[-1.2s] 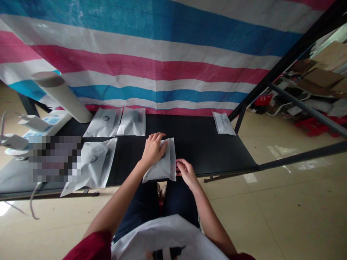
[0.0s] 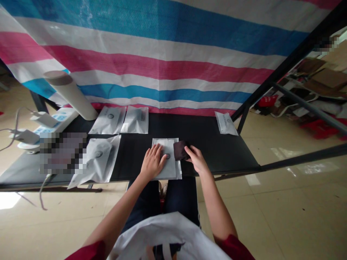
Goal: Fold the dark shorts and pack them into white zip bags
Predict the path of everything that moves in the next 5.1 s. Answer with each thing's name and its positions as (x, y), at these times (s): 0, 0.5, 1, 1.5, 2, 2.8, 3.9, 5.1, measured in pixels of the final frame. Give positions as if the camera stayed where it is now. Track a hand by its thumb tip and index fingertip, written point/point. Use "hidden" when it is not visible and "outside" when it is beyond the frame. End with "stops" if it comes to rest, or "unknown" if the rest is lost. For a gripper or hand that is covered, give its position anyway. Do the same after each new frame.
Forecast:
white zip bag: (167, 159) (173, 181) stops
dark shorts: (181, 150) (166, 151) (166, 147) (168, 154) (163, 154) (161, 154) (171, 152) (168, 155)
left hand: (166, 157)/(164, 146) (153, 155)/(146, 145) (151, 153)/(151, 146) (158, 154)/(155, 149) (134, 158)/(132, 158) (142, 164)/(135, 152) (172, 167)/(170, 152) (147, 167)/(145, 173)
right hand: (185, 148)/(186, 151) (183, 152)/(187, 148) (179, 153)/(181, 153) (197, 146)/(192, 149) (185, 152)/(184, 151) (191, 155)/(190, 152) (190, 155)/(188, 153) (191, 166)/(187, 166)

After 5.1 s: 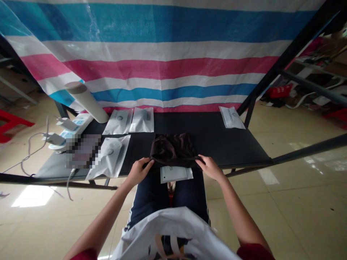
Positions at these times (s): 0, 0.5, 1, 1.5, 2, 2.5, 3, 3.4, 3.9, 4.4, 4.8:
dark shorts: (173, 150) (173, 146) (174, 144) (174, 154) (173, 155) (174, 147) (173, 154) (173, 154) (172, 146) (171, 143) (172, 142)
left hand: (154, 162)/(153, 167) (156, 147)/(151, 144) (156, 149)/(157, 148) (149, 155)/(155, 156) (157, 159)/(154, 149) (165, 159)/(162, 148) (167, 179)/(175, 170) (171, 174)/(172, 168) (172, 155)/(171, 148) (170, 149)/(167, 142) (169, 156)/(168, 150)
right hand: (196, 160)/(192, 160) (189, 146)/(194, 138) (189, 144)/(188, 138) (197, 151)/(192, 153) (190, 153)/(192, 146) (187, 128)/(189, 124) (170, 136)/(171, 134) (172, 136)/(174, 130) (178, 160)/(174, 156) (174, 158)/(169, 152) (172, 139)/(175, 141)

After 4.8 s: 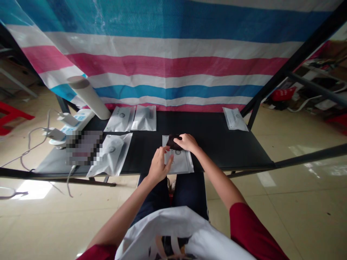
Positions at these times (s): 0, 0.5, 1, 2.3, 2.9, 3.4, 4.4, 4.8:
white zip bag: (178, 157) (174, 154) (170, 155) (170, 151) (172, 151) (171, 151) (171, 154) (176, 156)
dark shorts: (174, 142) (174, 142) (180, 149) (185, 148) hidden hidden hidden hidden
left hand: (172, 156)/(171, 150) (194, 162)/(193, 160) (190, 161)/(188, 162) (182, 155)/(181, 160) (183, 156)/(181, 160) (183, 154)/(182, 156) (186, 170)/(187, 171) (191, 174)/(192, 175)
right hand: (175, 139)/(177, 141) (173, 137)/(174, 136) (182, 150)/(182, 145) (182, 147)/(182, 147) (177, 148)/(177, 149) (180, 147)/(180, 152) (183, 157)/(190, 154) (184, 138)/(190, 138)

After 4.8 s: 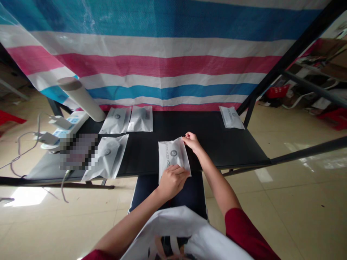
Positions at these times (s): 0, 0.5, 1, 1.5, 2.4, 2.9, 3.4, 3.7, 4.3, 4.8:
white zip bag: (173, 157) (173, 149) (211, 118) stops
white zip bag: (108, 157) (108, 157) (108, 157) (127, 155) (170, 154) (169, 154) (169, 152) (171, 154) (171, 155) (174, 175)
dark shorts: hidden hidden hidden hidden hidden hidden hidden (188, 150) (191, 145) (181, 145)
left hand: (188, 174)/(189, 175) (183, 183)/(185, 184) (112, 153)/(110, 149) (128, 158)/(127, 149) (175, 134)/(174, 136) (174, 133)/(172, 127) (167, 152)/(166, 140) (171, 154)/(169, 143) (170, 152)/(170, 146) (157, 141)/(154, 134)
right hand: (181, 138)/(187, 138) (169, 166)/(167, 154) (209, 131)/(208, 123) (199, 132)/(202, 126) (179, 144)/(178, 148) (186, 160)/(184, 157) unknown

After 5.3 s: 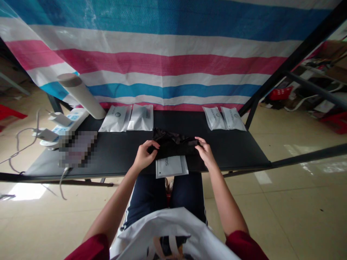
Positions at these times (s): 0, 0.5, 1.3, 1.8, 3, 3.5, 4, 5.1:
dark shorts: (175, 145) (174, 151) (164, 152) (165, 149) (162, 148) (174, 150) (175, 150) (170, 145)
left hand: (157, 150)/(159, 147) (168, 154)/(166, 151) (155, 165)/(147, 149) (141, 151)/(138, 145) (127, 150)/(125, 149) (156, 138)/(160, 135) (158, 176)/(161, 158) (150, 148)/(146, 147)
right hand: (196, 144)/(193, 144) (188, 149)/(186, 146) (181, 152)/(185, 138) (193, 147)/(195, 138) (243, 142)/(255, 144) (243, 141)/(255, 144) (214, 152)/(219, 144) (190, 145)/(192, 145)

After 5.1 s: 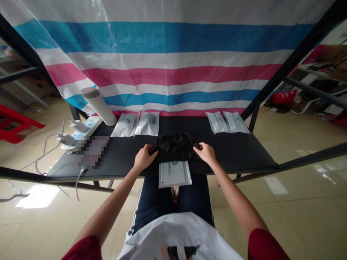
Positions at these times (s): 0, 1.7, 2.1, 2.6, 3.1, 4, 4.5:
dark shorts: (175, 147) (177, 146) (178, 147) (179, 154) (177, 154) (177, 155) (176, 167)
left hand: (157, 151)/(153, 150) (162, 153)/(160, 134) (161, 149)/(161, 147) (161, 160)/(165, 153) (161, 157)/(161, 156) (173, 172)/(164, 167) (172, 191)/(168, 177)
right hand: (194, 147)/(197, 147) (194, 144)/(194, 144) (194, 144)/(195, 142) (201, 152)/(197, 153) (196, 157)/(197, 152) (187, 133)/(188, 127) (174, 143)/(175, 140)

